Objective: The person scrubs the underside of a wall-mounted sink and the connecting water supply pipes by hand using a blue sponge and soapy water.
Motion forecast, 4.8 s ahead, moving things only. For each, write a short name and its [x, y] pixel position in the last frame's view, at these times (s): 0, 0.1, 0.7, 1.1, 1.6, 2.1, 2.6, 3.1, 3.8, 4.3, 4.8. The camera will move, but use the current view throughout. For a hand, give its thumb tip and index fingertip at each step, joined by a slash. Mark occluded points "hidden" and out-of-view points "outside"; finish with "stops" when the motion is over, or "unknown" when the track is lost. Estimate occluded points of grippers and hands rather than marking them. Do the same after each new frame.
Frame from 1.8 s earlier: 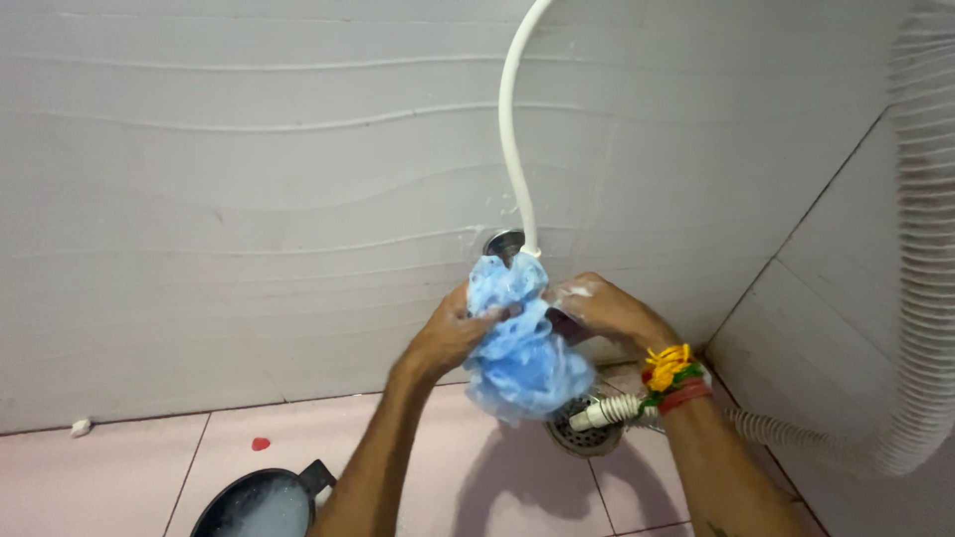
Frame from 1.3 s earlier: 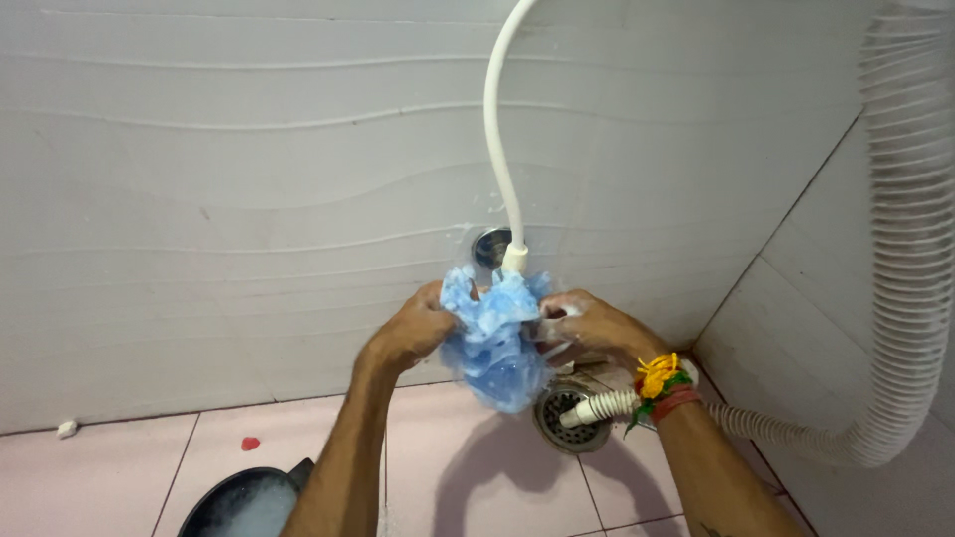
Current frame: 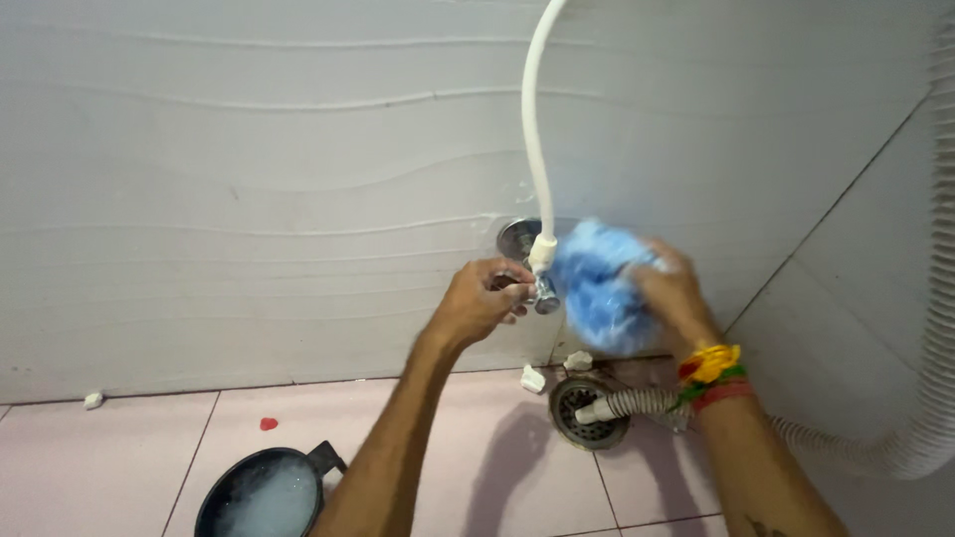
blue mesh bath sponge: [603, 286] [607, 249] [563, 290] [565, 275] [562, 271] [559, 246] [558, 248] [560, 248] [555, 264] [559, 240] [587, 315]
left hand: [531, 287]/[531, 282] [533, 290]/[532, 285] [525, 300]/[526, 297] [533, 297]/[525, 311] [532, 297]/[522, 305] [532, 290]/[521, 299] [534, 296]/[522, 309] [536, 300]/[524, 313] [531, 302]/[522, 315] [522, 307]/[517, 315] [512, 283]/[517, 278]
right hand: [623, 282]/[618, 251] [631, 258]/[635, 224] [573, 276]/[554, 283] [572, 264]/[551, 265] [571, 278]/[562, 270] [571, 254]/[573, 241] [574, 257]/[575, 241] [569, 255]/[579, 249] [567, 268]/[566, 263] [574, 253]/[585, 231] [607, 306]/[603, 273]

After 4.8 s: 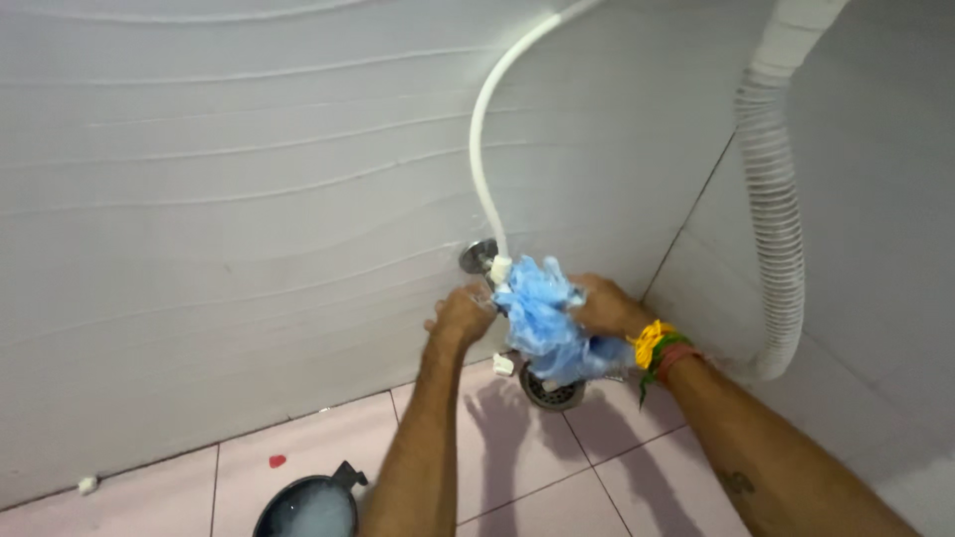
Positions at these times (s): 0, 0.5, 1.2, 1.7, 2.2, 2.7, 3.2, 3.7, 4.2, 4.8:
blue mesh bath sponge: [549, 319] [529, 284] [521, 267] [512, 294] [513, 269] [509, 310] [511, 270] [511, 308] [504, 269] [528, 289]
left hand: [492, 305]/[492, 299] [505, 325]/[488, 310] [516, 319]/[471, 289] [516, 321]/[494, 299] [515, 316]/[495, 298] [517, 319]/[498, 297] [516, 316]/[494, 298] [515, 317]/[498, 297] [513, 318]/[495, 306] [501, 319]/[493, 301]
right hand: [563, 311]/[556, 285] [528, 283]/[527, 285] [525, 257]/[532, 265] [531, 290]/[523, 303] [527, 249]/[516, 268] [521, 297]/[507, 309] [516, 259]/[506, 269] [521, 300]/[511, 305] [510, 264]/[498, 273] [531, 292]/[523, 283]

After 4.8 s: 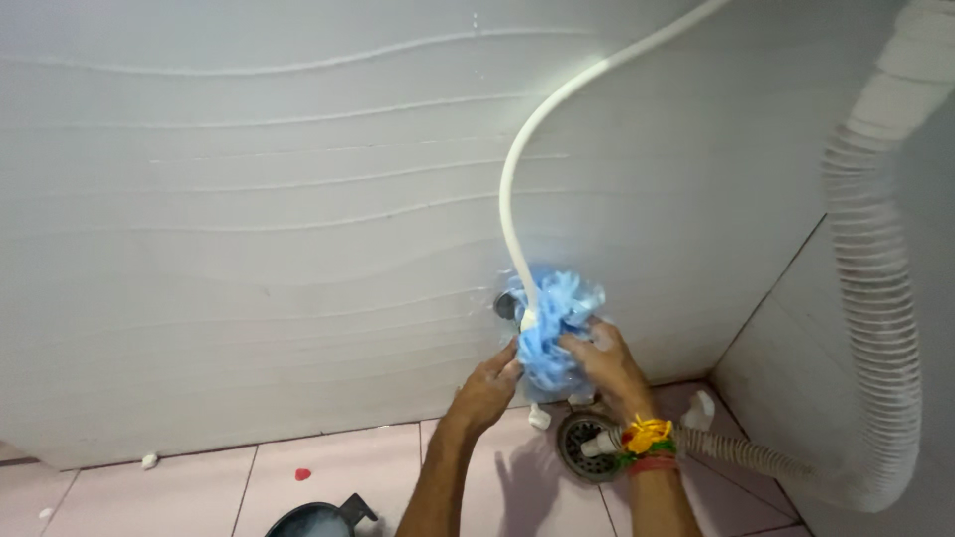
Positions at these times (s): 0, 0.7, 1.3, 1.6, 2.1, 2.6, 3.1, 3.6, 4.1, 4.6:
blue mesh bath sponge: [557, 328] [561, 363] [548, 306] [548, 337] [555, 343] [550, 336] [545, 306] [535, 310] [555, 359] [546, 339]
left hand: [523, 359]/[520, 335] [522, 362]/[523, 336] [534, 357]/[522, 353] [528, 370]/[513, 362] [519, 350]/[491, 302] [522, 358]/[501, 317] [526, 355]/[507, 327] [513, 361]/[507, 340] [517, 357]/[518, 347] [512, 353]/[505, 340]
right hand: [558, 334]/[554, 320] [557, 344]/[565, 332] [542, 291]/[544, 287] [549, 324]/[541, 321] [561, 317]/[562, 324] [547, 318]/[536, 312] [558, 295]/[550, 282] [552, 300]/[546, 281] [555, 328]/[548, 314] [551, 323]/[546, 307]

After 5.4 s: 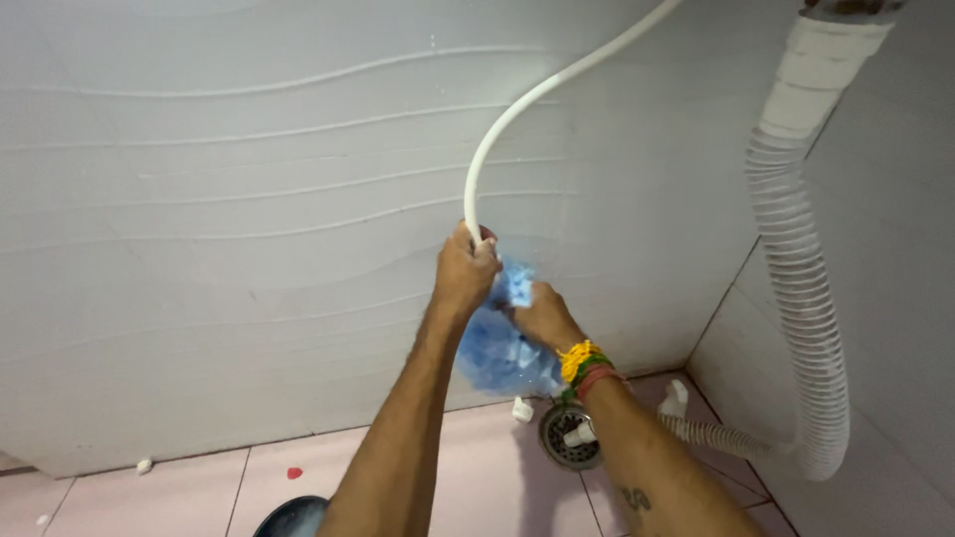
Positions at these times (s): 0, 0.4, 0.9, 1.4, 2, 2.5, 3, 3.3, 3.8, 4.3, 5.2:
blue mesh bath sponge: [504, 336] [527, 356] [524, 288] [523, 319] [516, 332] [515, 322] [528, 328] [550, 299] [525, 271] [526, 325] [517, 297]
left hand: [489, 237]/[490, 239] [488, 235]/[483, 233] [478, 244]/[478, 232] [485, 242]/[485, 229] [488, 245]/[487, 235] [493, 250]/[492, 243] [504, 264]/[508, 262] [506, 274]/[512, 278] [493, 299]/[498, 279] [512, 271]/[507, 278] [487, 243]/[491, 248]
right hand: [495, 300]/[503, 296] [523, 316]/[523, 326] [530, 278]/[535, 270] [525, 291]/[519, 288] [505, 328]/[498, 327] [524, 296]/[529, 305] [535, 321]/[555, 326] [562, 287]/[574, 286] [524, 262]/[523, 249] [528, 323]/[528, 312] [527, 270]/[509, 271]

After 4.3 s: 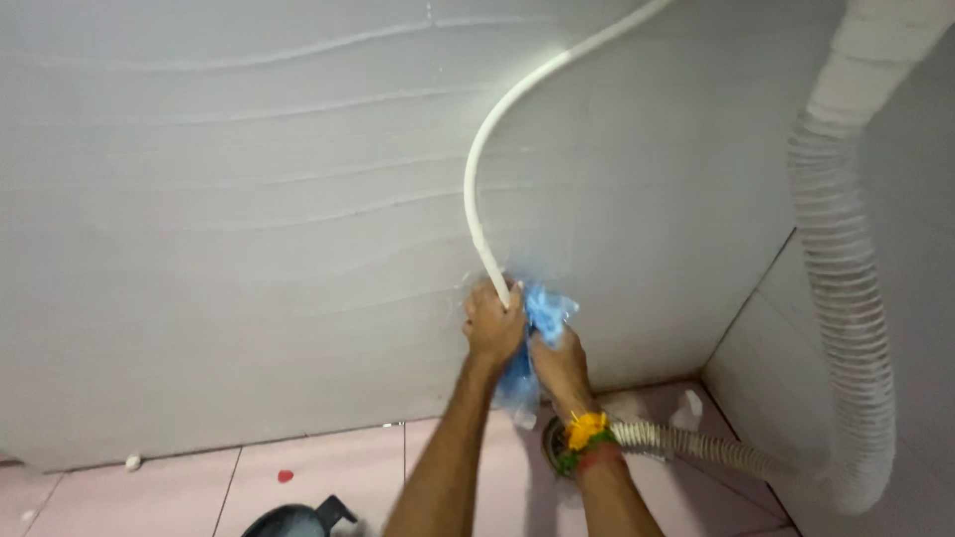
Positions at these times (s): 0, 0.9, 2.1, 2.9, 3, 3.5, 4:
blue mesh bath sponge: [534, 337] [524, 310] [523, 340] [534, 341] [530, 352] [522, 310] [513, 360]
left hand: [519, 279]/[514, 286] [492, 250]/[496, 255] [513, 284]/[515, 310] [517, 317]/[518, 311] [518, 316]/[520, 313] [503, 329]/[505, 316] [502, 317]/[510, 305]
right hand: [536, 336]/[537, 323] [536, 281]/[516, 280] [536, 323]/[521, 324] [537, 337]/[541, 342] [535, 349]/[531, 360] [516, 308]/[519, 305] [527, 328]/[527, 333]

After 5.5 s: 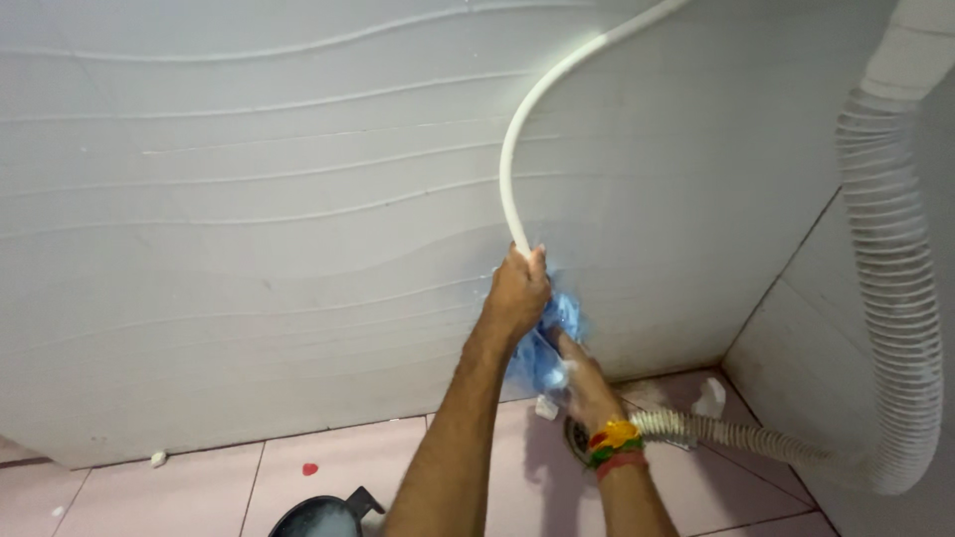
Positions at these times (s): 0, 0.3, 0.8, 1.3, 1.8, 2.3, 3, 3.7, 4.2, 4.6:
blue mesh bath sponge: [546, 339] [557, 320] [541, 336] [539, 386] [497, 383] [503, 286] [518, 279] [520, 291] [508, 304] [528, 290]
left hand: [540, 249]/[537, 264] [545, 256]/[544, 272] [545, 276]/[545, 286] [555, 372]/[508, 331] [488, 375]/[481, 351] [511, 304]/[501, 269] [530, 310]/[526, 285] [546, 299]/[530, 289] [516, 305]/[514, 293] [545, 296]/[536, 288]
right hand: [556, 327]/[548, 327] [571, 295]/[557, 298] [563, 327]/[539, 329] [546, 384]/[542, 378] [530, 381]/[528, 382] [551, 308]/[547, 303] [534, 315]/[539, 306] [547, 311]/[545, 309] [538, 331]/[540, 311] [565, 314]/[549, 311]

